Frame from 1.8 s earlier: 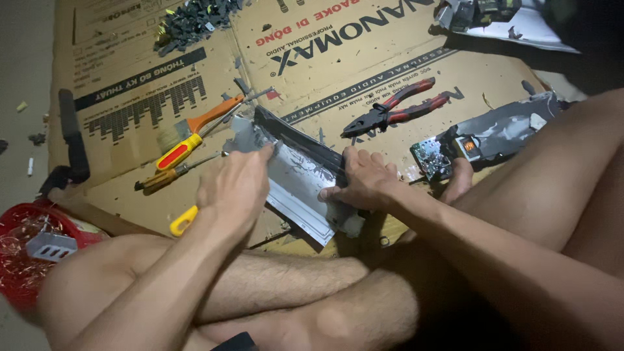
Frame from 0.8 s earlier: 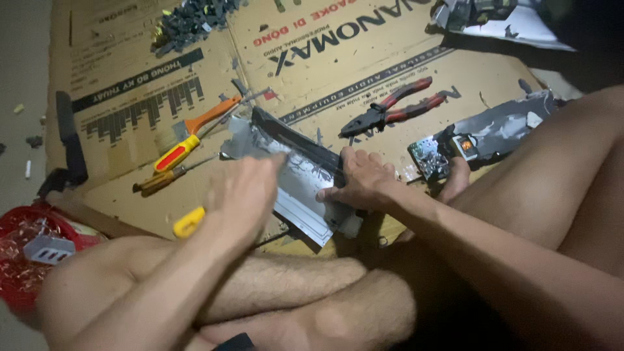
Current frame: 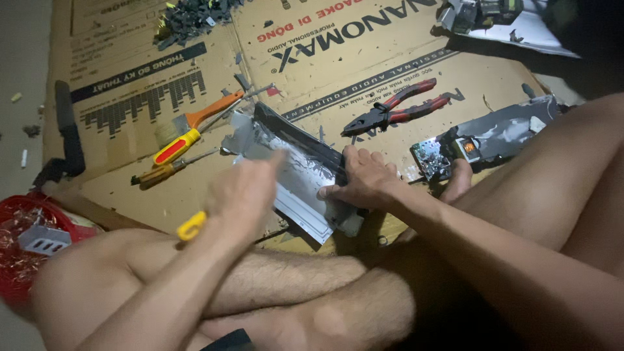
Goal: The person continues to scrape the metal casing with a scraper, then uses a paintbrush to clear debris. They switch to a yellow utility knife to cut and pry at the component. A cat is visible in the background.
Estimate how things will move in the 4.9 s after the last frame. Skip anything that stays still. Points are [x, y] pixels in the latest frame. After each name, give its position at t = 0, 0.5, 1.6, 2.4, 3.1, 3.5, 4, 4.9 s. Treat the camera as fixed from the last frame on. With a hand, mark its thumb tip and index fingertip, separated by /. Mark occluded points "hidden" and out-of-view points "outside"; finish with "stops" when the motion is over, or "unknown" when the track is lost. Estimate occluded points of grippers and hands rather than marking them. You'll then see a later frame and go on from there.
yellow-handled scraper knife: [226, 197] [216, 190] [225, 200] [217, 193] [259, 206] [258, 217] [220, 198] [243, 190]
left hand: [267, 166]/[274, 175] [251, 155]/[264, 167] [260, 181]/[277, 164] [260, 176]/[275, 166] [295, 189]/[304, 201] [291, 198]/[315, 187] [249, 174]/[267, 163] [277, 179]/[282, 186]
right hand: [323, 190]/[344, 162] [321, 191]/[343, 162] [322, 191]/[344, 163] [323, 191]/[343, 163] [319, 193]/[342, 163] [334, 199]/[352, 170] [345, 194]/[348, 176] [337, 189]/[337, 182]

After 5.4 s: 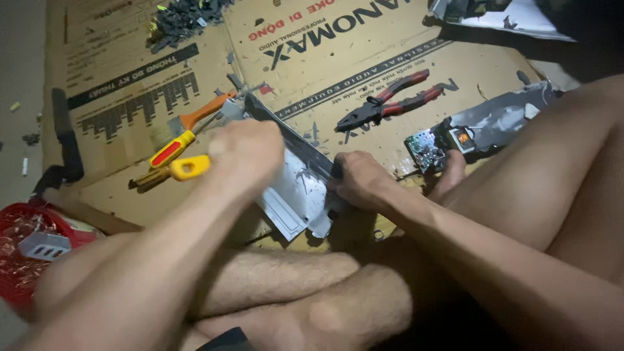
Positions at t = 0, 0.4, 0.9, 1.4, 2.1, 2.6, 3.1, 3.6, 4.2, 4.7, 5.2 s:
bent silver metal casing: [290, 170] [282, 158] [278, 161] [278, 160] [278, 163] stops
yellow-handled scraper knife: [225, 155] [245, 191] [241, 200] [245, 202] [229, 198] [233, 196] [228, 196] [233, 206] [231, 207] [235, 204] [231, 184]
left hand: [256, 153]/[262, 164] [277, 189]/[281, 197] [269, 192]/[275, 200] [278, 200]/[283, 213] [270, 178]/[279, 185] [281, 187]/[278, 193] [269, 184]/[274, 185] [281, 198]/[288, 192] [267, 191]/[281, 182] [275, 187]/[288, 185] [265, 185]/[271, 193]
right hand: [335, 187]/[337, 177] [341, 181]/[333, 176] [340, 177]/[333, 175] [343, 177]/[337, 175] [340, 176]/[333, 177] [339, 180]/[334, 179] [341, 183]/[335, 181] [340, 181]/[333, 178] [341, 180]/[335, 179] [340, 180]/[333, 179] [336, 182]/[331, 181]

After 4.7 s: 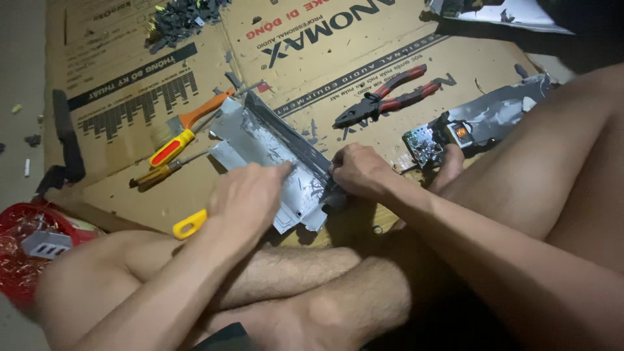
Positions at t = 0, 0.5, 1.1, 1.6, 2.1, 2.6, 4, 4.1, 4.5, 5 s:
yellow-handled scraper knife: [233, 199] [229, 179] [237, 177] [229, 174] [228, 175] [232, 184] [231, 182] [233, 188] [231, 200] [238, 213]
left hand: [273, 181]/[287, 179] [263, 179]/[269, 188] [270, 181]/[273, 193] [267, 175]/[270, 187] [267, 176]/[269, 190] [270, 184]/[277, 196] [270, 181]/[269, 186] [276, 183]/[274, 193] [272, 191]/[293, 187] [276, 201]/[299, 185]

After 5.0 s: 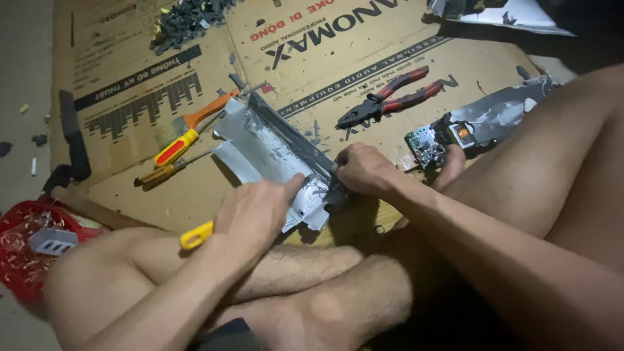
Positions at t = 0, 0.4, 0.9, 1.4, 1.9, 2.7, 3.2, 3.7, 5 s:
bent silver metal casing: [280, 160] [279, 160] [277, 160] [280, 159] [280, 157] [287, 172] [287, 167] [278, 161] [277, 160]
yellow-handled scraper knife: [241, 212] [223, 199] [213, 193] [236, 183] [244, 180] [241, 144] [233, 160] [242, 195] [202, 183]
left hand: [278, 200]/[301, 185] [257, 179]/[276, 166] [258, 175]/[269, 169] [270, 174]/[278, 184] [272, 175]/[283, 186] [298, 175]/[299, 174] [268, 178]/[272, 181] [280, 191]/[285, 189] [244, 167]/[252, 156]

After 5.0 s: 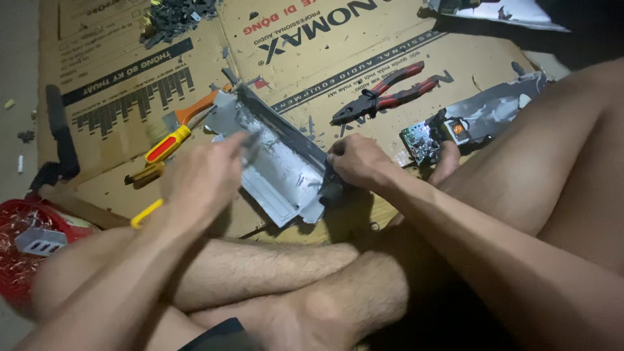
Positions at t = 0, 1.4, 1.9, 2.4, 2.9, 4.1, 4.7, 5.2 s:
bent silver metal casing: [272, 156] [270, 142] [284, 130] [303, 139] [296, 140] [298, 154] [298, 146] [299, 145]
yellow-handled scraper knife: [195, 180] [139, 173] stops
orange-handled paintbrush: [185, 114] [196, 112] [149, 60] [242, 97] [223, 111] [297, 119] [196, 114] [206, 138]
left hand: [238, 164]/[246, 152] [194, 130]/[192, 106] [175, 61]/[168, 75] [249, 90]/[263, 113] [226, 99]/[235, 108] [307, 117]/[301, 128] [214, 109]/[211, 112] [226, 133]/[220, 134]
right hand: [331, 162]/[329, 161] [330, 173]/[329, 183] [345, 149]/[355, 145] [348, 157]/[360, 150] [352, 158]/[362, 154] [355, 157]/[369, 154] [351, 156]/[366, 152] [355, 155]/[369, 148]

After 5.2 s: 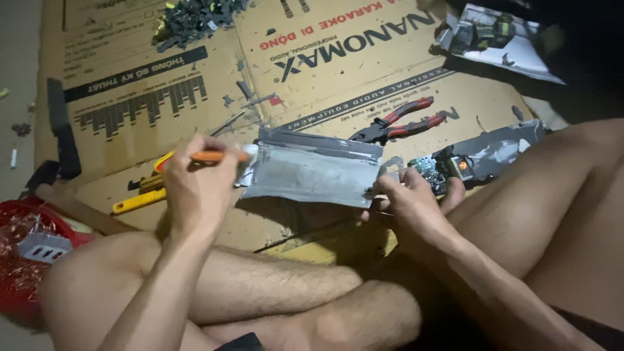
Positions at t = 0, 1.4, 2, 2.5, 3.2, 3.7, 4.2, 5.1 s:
bent silver metal casing: [314, 169] [321, 154] [324, 154] [326, 154] [323, 154] [323, 157] stops
yellow-handled scraper knife: [158, 195] [158, 195] [158, 195] [158, 195] [165, 198] [146, 190] [257, 180] [270, 184]
orange-handled paintbrush: [224, 156] [218, 210] [218, 210] [236, 237] [218, 233] stops
amber-handled flat screwdriver: [159, 182] [178, 172] [177, 169] [219, 157] stops
left hand: [244, 153]/[238, 153] [183, 180]/[164, 168] [198, 193]/[201, 184] [245, 201]/[243, 197] [184, 197]/[180, 191] [163, 170]/[163, 182] [295, 170]/[286, 178] [299, 170]/[286, 184]
right hand: [368, 185]/[380, 178] [387, 182]/[369, 201] [381, 182]/[369, 182] [382, 181]/[373, 180] [376, 184]/[373, 183] [383, 186]/[365, 203] [365, 192]/[376, 190] [363, 192]/[375, 187]

